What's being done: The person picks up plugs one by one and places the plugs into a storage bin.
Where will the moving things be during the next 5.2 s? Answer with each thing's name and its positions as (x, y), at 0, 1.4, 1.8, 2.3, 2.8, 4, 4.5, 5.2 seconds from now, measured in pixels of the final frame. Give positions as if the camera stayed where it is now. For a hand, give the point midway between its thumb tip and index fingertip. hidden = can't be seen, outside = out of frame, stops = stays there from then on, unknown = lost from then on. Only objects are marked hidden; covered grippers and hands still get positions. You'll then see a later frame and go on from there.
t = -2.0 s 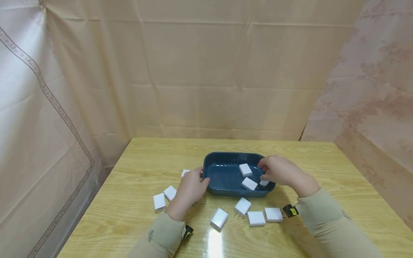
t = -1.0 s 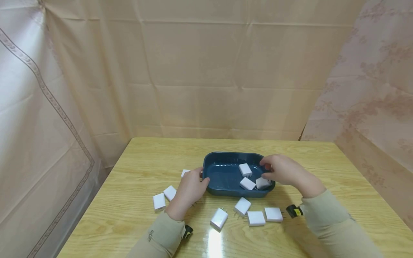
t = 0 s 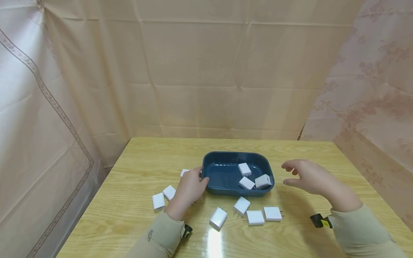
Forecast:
right hand: (283, 176) (279, 202) (277, 207) (275, 212) (275, 214) (272, 214) (273, 214) (273, 208)

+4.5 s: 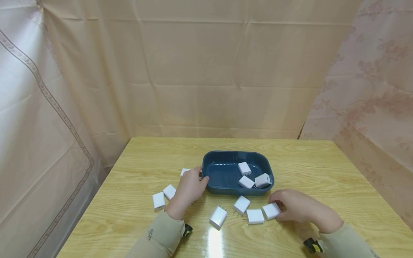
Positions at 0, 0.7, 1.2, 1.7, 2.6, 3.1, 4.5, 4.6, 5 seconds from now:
white plug: (272, 211) (271, 205) (273, 199) (273, 196) (275, 185) (273, 175) (259, 173) (257, 173) (252, 172)
right hand: (273, 213) (273, 207) (274, 201) (275, 198) (277, 189) (275, 180) (261, 176) (260, 176) (255, 175)

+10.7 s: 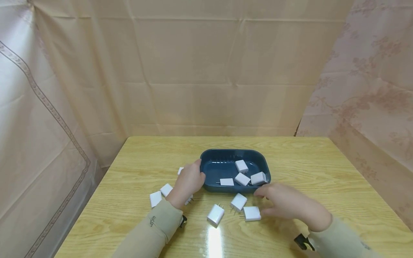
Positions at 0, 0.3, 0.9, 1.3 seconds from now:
right hand: (258, 206) (255, 211) (252, 215) (252, 217)

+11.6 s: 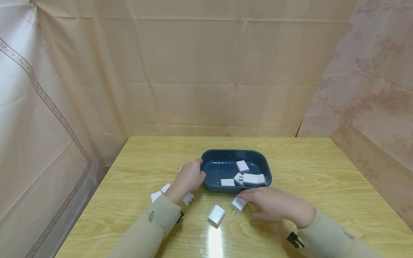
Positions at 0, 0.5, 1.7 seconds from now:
white plug: (239, 204) (242, 206) (249, 213)
right hand: (245, 207) (245, 209) (252, 216)

